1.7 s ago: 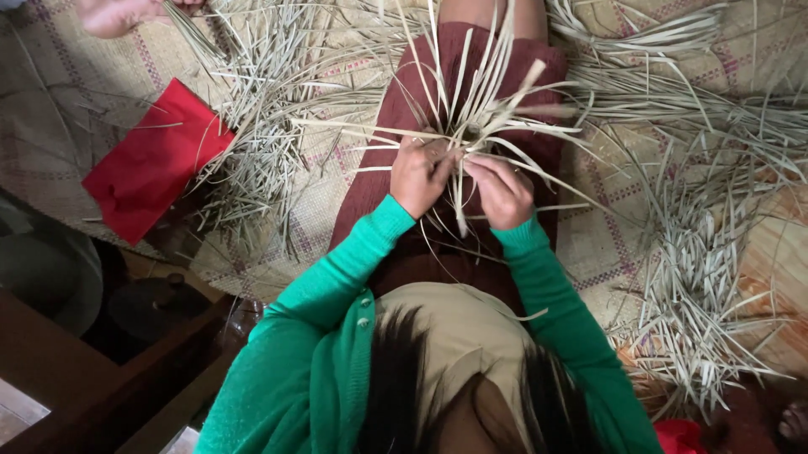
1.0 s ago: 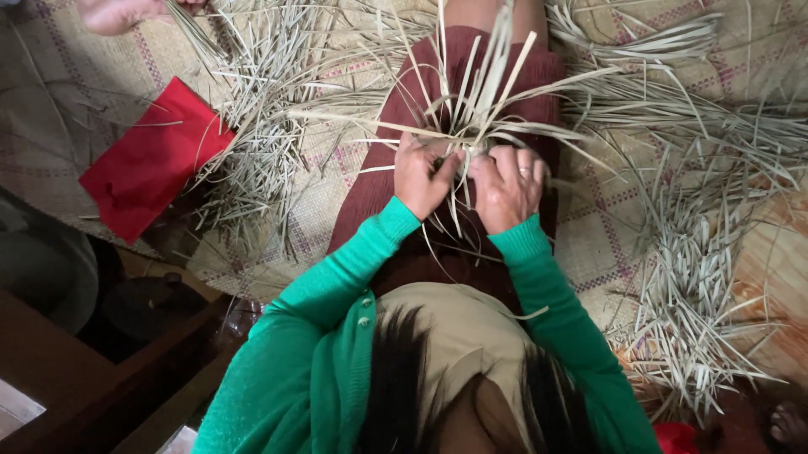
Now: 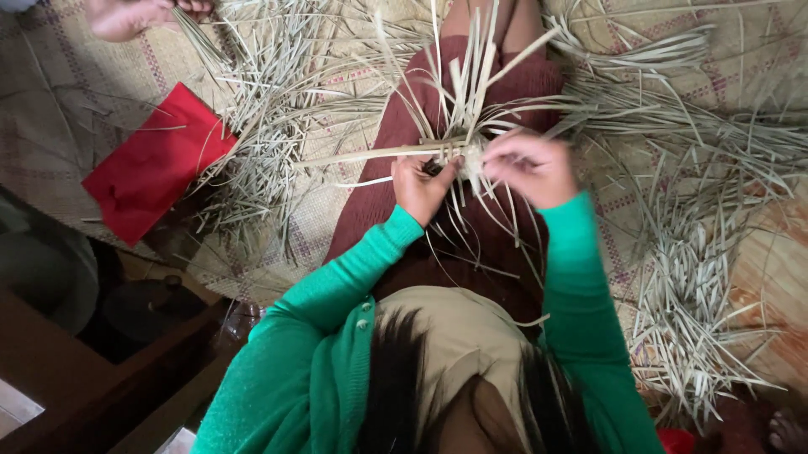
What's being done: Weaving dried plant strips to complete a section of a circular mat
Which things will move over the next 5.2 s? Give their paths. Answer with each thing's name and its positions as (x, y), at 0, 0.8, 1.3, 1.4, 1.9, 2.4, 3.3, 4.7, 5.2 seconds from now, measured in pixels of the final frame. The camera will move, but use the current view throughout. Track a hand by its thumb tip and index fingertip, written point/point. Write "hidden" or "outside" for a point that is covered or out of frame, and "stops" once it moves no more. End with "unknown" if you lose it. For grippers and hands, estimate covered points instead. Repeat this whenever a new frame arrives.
small woven straw piece with loose strips: (465, 154) (457, 150) (453, 154) (451, 155) (445, 149) (449, 153) (456, 151) (470, 159) (467, 151)
left hand: (458, 164)/(448, 160) (454, 155)/(463, 147) (458, 142)/(452, 140) (459, 138)/(449, 135) (452, 111)/(445, 126) (230, 15)/outside (443, 154)/(441, 156) (449, 175)/(450, 169) (454, 177)/(451, 171)
right hand: (481, 171)/(485, 164) (467, 163)/(467, 141) (463, 159)/(462, 152) (460, 160)/(460, 151) (430, 179)/(442, 158) (445, 173)/(443, 160) (434, 173)/(430, 174) (529, 185)/(529, 179) (463, 175)/(468, 173)

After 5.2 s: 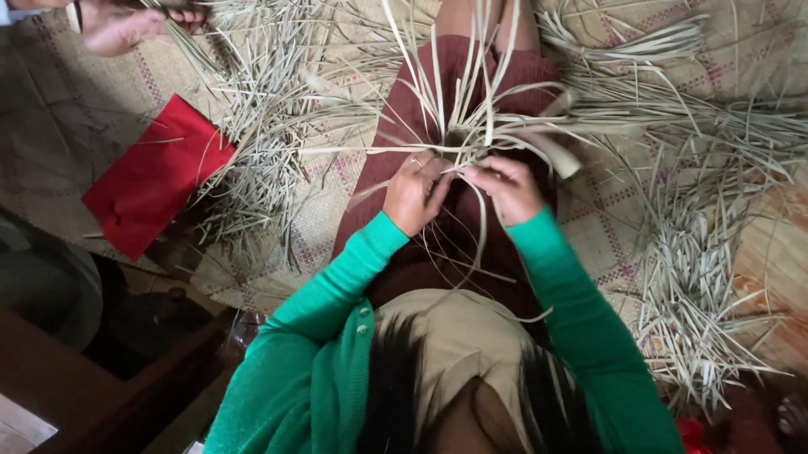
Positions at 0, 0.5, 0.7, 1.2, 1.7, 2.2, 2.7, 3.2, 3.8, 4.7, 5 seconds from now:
right hand: (462, 173)/(467, 171) (471, 180)/(473, 157) (454, 178)/(458, 161) (456, 178)/(451, 172) (463, 154)/(469, 149) (464, 155)/(468, 151) (473, 158)/(466, 157) (469, 159)/(473, 154) (477, 155)/(482, 154) (470, 162)/(469, 158) (467, 161)/(464, 159)

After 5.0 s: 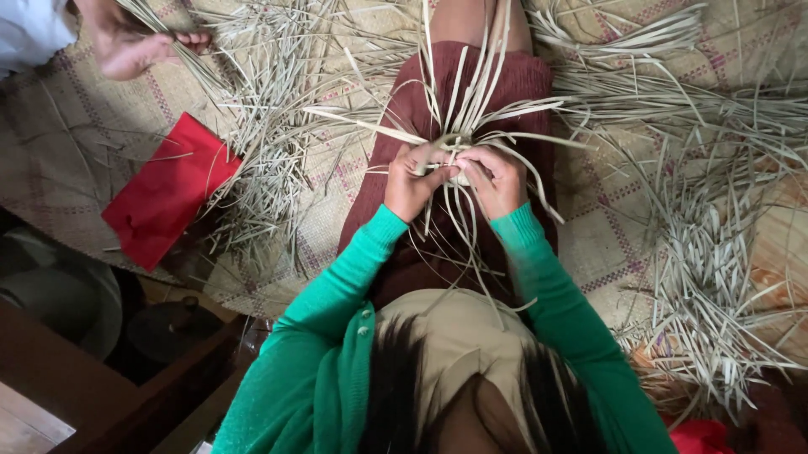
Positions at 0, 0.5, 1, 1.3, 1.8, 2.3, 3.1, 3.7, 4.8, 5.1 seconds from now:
left hand: (459, 169)/(453, 159) (458, 168)/(452, 162) (459, 168)/(446, 168) (459, 170)/(457, 170) (457, 168)/(458, 154) (451, 150)/(452, 150) (380, 134)/(346, 106) (434, 162)/(421, 160) (445, 162)/(440, 162) (444, 161)/(442, 157)
right hand: (462, 162)/(459, 160) (460, 156)/(461, 156) (463, 161)/(463, 154) (461, 163)/(472, 158) (448, 172)/(456, 158) (451, 174)/(453, 159) (460, 166)/(456, 157) (454, 163)/(450, 157) (462, 159)/(461, 155) (485, 129)/(481, 110)

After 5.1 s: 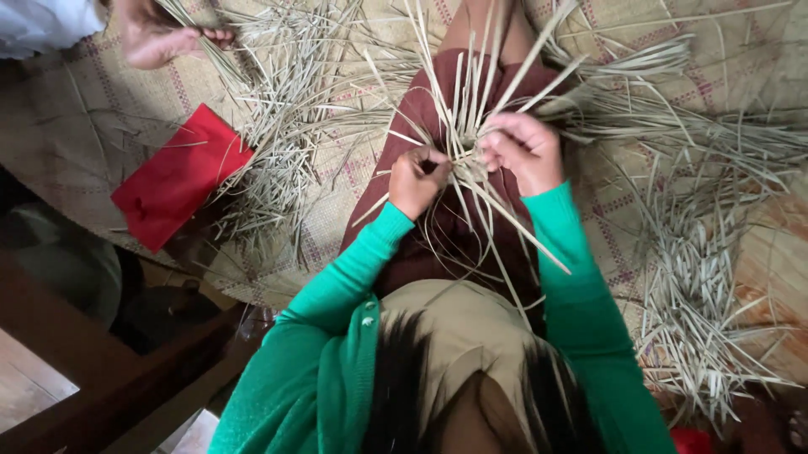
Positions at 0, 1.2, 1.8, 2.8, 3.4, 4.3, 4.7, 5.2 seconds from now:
small woven straw piece with loose strips: (465, 155) (470, 160) (465, 159) (458, 157) (454, 164) stops
left hand: (452, 167)/(451, 163) (454, 174)/(458, 169) (451, 161)/(451, 162) (451, 180)/(448, 183) (447, 169)/(446, 173) (454, 174)/(450, 183) (445, 165)/(445, 180) (455, 175)/(452, 171)
right hand: (494, 137)/(491, 119) (462, 185)/(461, 189) (469, 168)/(462, 168) (459, 161)/(460, 159) (463, 181)/(460, 171) (461, 160)/(463, 162) (457, 179)/(452, 179) (461, 162)/(457, 161)

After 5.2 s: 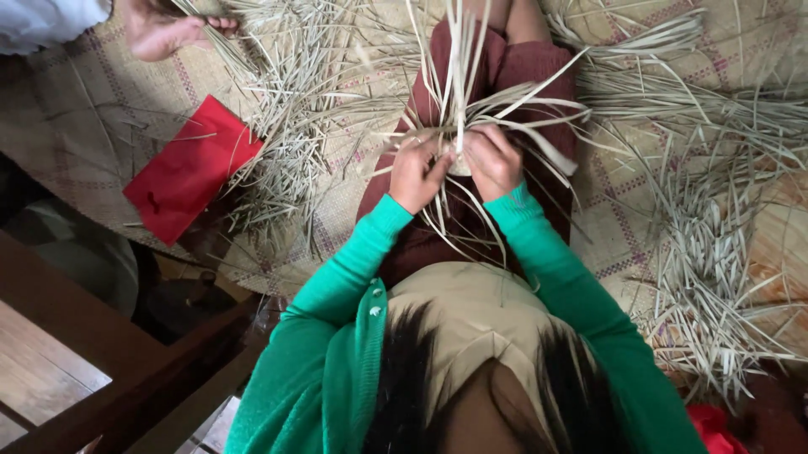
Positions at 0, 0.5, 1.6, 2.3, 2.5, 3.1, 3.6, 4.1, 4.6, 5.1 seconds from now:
small woven straw piece with loose strips: (456, 145) (464, 146) (462, 140) (472, 140) (474, 140) (470, 139) (456, 141) (458, 140) (460, 145) (449, 145)
left hand: (455, 155)/(452, 150) (461, 156)/(458, 157) (471, 151)/(466, 148) (470, 135)/(467, 121) (477, 142)/(478, 134) (480, 123)/(466, 114) (455, 117)/(458, 103) (448, 146)/(443, 133) (436, 148)/(440, 150) (437, 148)/(438, 141)
right hand: (461, 140)/(457, 139) (475, 133)/(493, 135) (475, 157)/(472, 136) (491, 188)/(476, 199) (493, 158)/(496, 134) (476, 152)/(467, 153) (460, 164)/(458, 151) (457, 160)/(453, 156) (488, 146)/(481, 142) (459, 153)/(455, 145)

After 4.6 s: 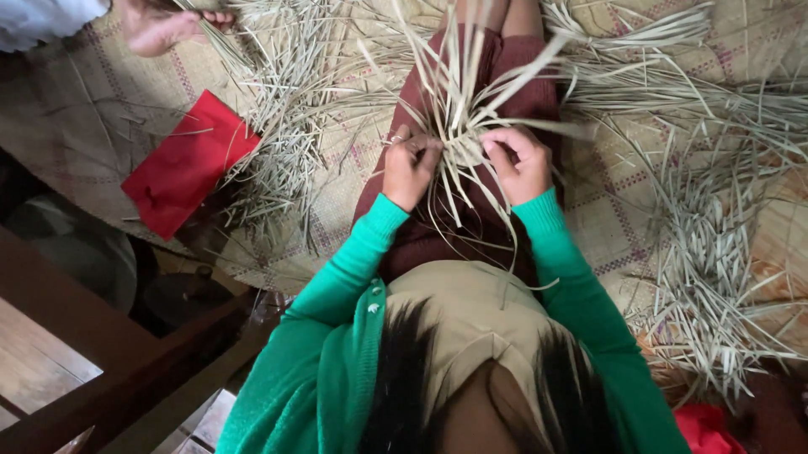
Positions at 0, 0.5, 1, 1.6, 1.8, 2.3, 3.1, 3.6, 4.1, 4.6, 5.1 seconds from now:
small woven straw piece with loose strips: (460, 144) (448, 144) (453, 148) (464, 127) (462, 131) (463, 130) (468, 125) (462, 125) (447, 130) (440, 143) (450, 147)
left hand: (435, 147)/(439, 149) (436, 147)/(437, 140) (438, 150)/(431, 155) (462, 125)/(458, 130) (458, 132)/(459, 128) (454, 135)/(453, 141) (462, 136)/(460, 138) (459, 133)/(458, 134) (439, 144)/(443, 137) (439, 152)/(437, 153) (449, 153)/(449, 150)
right hand: (488, 145)/(481, 141) (459, 153)/(454, 144) (475, 158)/(476, 147) (467, 137)/(468, 127) (469, 137)/(466, 134) (462, 156)/(456, 147) (468, 140)/(474, 131) (470, 139)/(460, 137) (446, 137)/(448, 135) (444, 150)/(439, 159) (465, 147)/(465, 151)

